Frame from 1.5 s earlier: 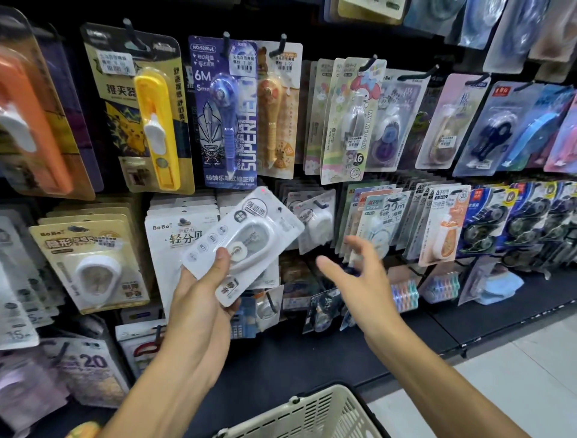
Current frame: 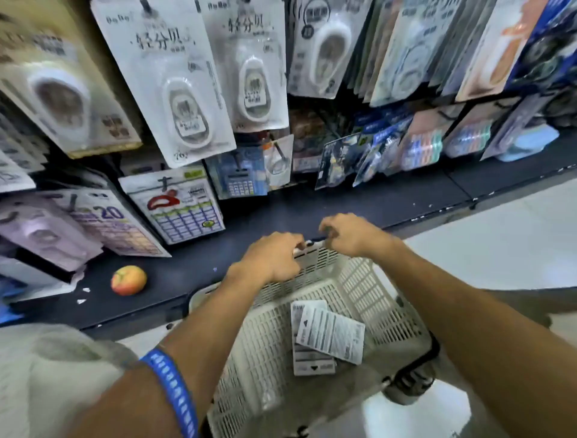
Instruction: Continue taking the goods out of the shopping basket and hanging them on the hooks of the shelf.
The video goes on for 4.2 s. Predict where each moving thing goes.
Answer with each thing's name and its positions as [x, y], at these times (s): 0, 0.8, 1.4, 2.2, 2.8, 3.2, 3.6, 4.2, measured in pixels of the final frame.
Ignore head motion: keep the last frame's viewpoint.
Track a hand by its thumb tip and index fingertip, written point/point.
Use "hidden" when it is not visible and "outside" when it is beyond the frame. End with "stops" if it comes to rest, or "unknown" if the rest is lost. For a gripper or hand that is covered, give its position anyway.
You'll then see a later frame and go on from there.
pink correction tape pack with white back: [331, 333] [325, 332] [348, 217] outside outside outside outside outside
pink correction tape pack with white back: [308, 352] [316, 361] [292, 168] [298, 28] [320, 40] [335, 17] [427, 39] [469, 39]
left hand: [297, 270]/[300, 256] [318, 333]/[318, 335] [307, 188]/[295, 178] [283, 45]/[292, 49] [295, 60]/[313, 60] [311, 97]/[333, 30] [321, 120]/[343, 36] [337, 137]/[343, 75]
right hand: [326, 253]/[323, 243] [338, 339]/[338, 327] [348, 215]/[326, 196] [515, 51]/outside [455, 128]/[461, 62] [410, 109]/[407, 57] [434, 72]/[425, 63] [469, 64]/[467, 53]

